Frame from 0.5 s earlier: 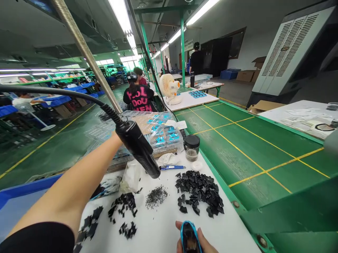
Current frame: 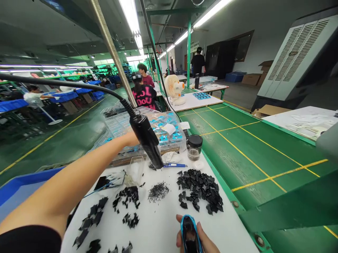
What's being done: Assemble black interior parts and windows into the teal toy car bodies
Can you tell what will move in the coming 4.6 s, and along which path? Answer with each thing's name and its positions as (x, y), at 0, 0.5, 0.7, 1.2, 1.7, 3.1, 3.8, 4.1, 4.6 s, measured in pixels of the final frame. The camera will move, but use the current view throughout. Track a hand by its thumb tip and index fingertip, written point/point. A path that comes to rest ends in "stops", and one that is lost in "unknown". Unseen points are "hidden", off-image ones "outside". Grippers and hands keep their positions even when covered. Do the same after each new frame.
teal toy car body: hidden hidden (191, 238) (192, 240) (192, 239) (194, 245) (203, 244) stops

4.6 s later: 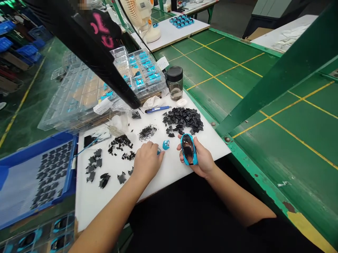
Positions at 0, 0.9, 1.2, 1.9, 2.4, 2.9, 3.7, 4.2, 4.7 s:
teal toy car body: (189, 150) (178, 156) (166, 165) (167, 167) (164, 172) (165, 167) (166, 165) (160, 167) (158, 170)
small teal hood panel: (158, 150) (154, 150) (156, 154) (158, 155) (155, 160) (157, 155) (158, 153) (152, 155) (150, 159)
left hand: (163, 151)/(160, 147) (151, 152)/(152, 153) (154, 153)/(157, 154) (157, 153)/(156, 150) (156, 157)/(156, 158) (97, 169)/(105, 167) (116, 152)/(119, 154) (130, 163)/(129, 163) (138, 169)/(143, 165)
right hand: (193, 135)/(179, 136) (179, 140)/(166, 145) (166, 148)/(155, 163) (166, 150)/(155, 164) (162, 153)/(151, 170) (163, 150)/(151, 157) (163, 149)/(151, 155) (158, 150)/(147, 157) (156, 152)/(144, 162)

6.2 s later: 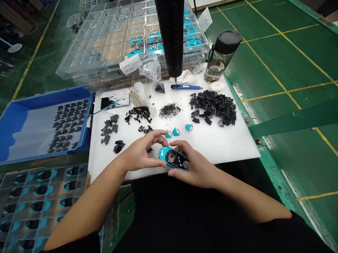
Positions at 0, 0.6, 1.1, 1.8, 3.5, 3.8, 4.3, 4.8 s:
teal toy car body: (174, 158) (175, 156) (184, 151) (186, 147) (178, 151) (171, 151) (174, 153) (174, 153)
black electric screwdriver: (171, 35) (171, 35) outside (113, 64) (73, 66) (141, 81) (109, 81) (98, 64)
small teal hood panel: (163, 153) (165, 149) hidden hidden (170, 144) (164, 149) stops
right hand: (170, 171)/(168, 146) (172, 167)/(169, 154) (187, 142)/(181, 144) (188, 139)/(180, 139) (173, 160)/(172, 148) (171, 159)/(167, 151) (177, 132)/(176, 130) (174, 137)/(180, 137)

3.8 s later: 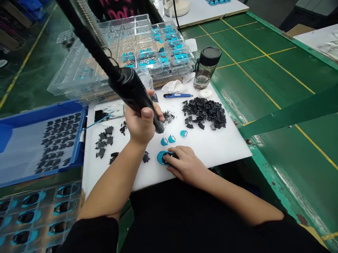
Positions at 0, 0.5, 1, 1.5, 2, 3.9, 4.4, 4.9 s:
teal toy car body: (168, 158) (171, 160) (171, 160) (171, 160) (171, 159) (91, 237) (92, 216) hidden
teal toy car body: hidden hidden hidden hidden hidden outside (89, 240) (68, 241)
black electric screwdriver: (135, 95) (104, 100) (94, 85) (89, 91) (148, 60) hidden hidden (155, 48)
left hand: (147, 108)/(154, 95) (118, 126)/(158, 94) (57, 156)/(156, 94) unknown
right hand: (168, 167)/(164, 159) (172, 139)/(171, 138) (170, 144)/(175, 144) (171, 145)/(176, 145) (174, 163)/(178, 146) unknown

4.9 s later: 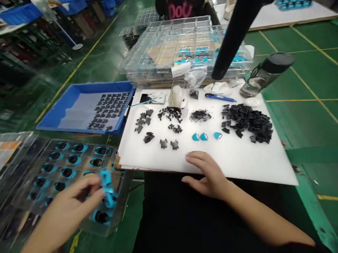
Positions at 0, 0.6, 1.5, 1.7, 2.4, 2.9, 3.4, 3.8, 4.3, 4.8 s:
teal toy car body: (108, 187) (223, 153) (195, 153) (195, 152) (194, 153) (195, 151) (195, 152) (194, 153) (194, 154) (188, 159)
dark gray interior panel: (175, 145) (175, 144) (193, 162) (195, 154) (194, 154) (194, 153) (194, 154) (193, 153) (195, 153) (189, 159)
left hand: (104, 186)/(100, 190) (174, 147)/(171, 138) (183, 173)/(193, 166) (193, 164)/(198, 158) (193, 162)/(194, 162) (194, 162)/(194, 163) (195, 163)/(194, 161) (194, 163)/(196, 156) (183, 170)/(180, 141) (181, 154)/(179, 142)
right hand: (186, 177)/(187, 158) (230, 149)/(212, 145) (203, 142)/(191, 141) (202, 143)/(191, 142) (201, 143)/(189, 140) (202, 144)/(190, 140) (201, 145)/(190, 140) (201, 145)/(190, 142) (201, 144)/(192, 148) (189, 162)/(186, 156)

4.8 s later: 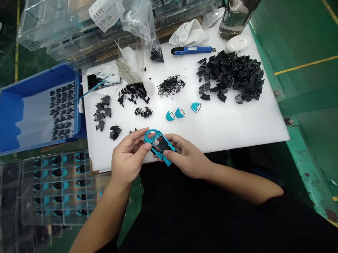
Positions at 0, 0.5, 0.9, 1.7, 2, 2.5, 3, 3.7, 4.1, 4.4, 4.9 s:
teal toy car body: (160, 147) (161, 150) (161, 151) (161, 152) (161, 153) (161, 153) (165, 147) (179, 132) (178, 132) (177, 132) (182, 131)
dark gray interior panel: (162, 146) (163, 149) (162, 150) (162, 153) (162, 154) (162, 153) (165, 147) (178, 131) (178, 133) (177, 132) (182, 132)
black plastic window piece: (115, 132) (115, 132) (115, 132) (115, 132) (115, 132) (115, 132) (115, 132) (119, 131) (120, 128) (118, 121) (159, 135)
left hand: (151, 143)/(147, 129) (153, 150)/(147, 135) (150, 145)/(145, 136) (151, 151)/(144, 138) (152, 153)/(143, 140) (150, 151)/(142, 138) (158, 140)/(155, 128) (122, 134)/(118, 124) (123, 126)/(125, 123) (121, 122)/(118, 119) (169, 139)/(156, 135)
right hand: (160, 152)/(157, 144) (163, 152)/(158, 144) (161, 151)/(162, 144) (165, 152)/(166, 153) (167, 153)/(167, 156) (162, 150)/(165, 156) (166, 146)/(168, 152) (180, 119)/(171, 129) (179, 119)/(171, 128) (178, 118)/(170, 128) (183, 118)/(176, 128)

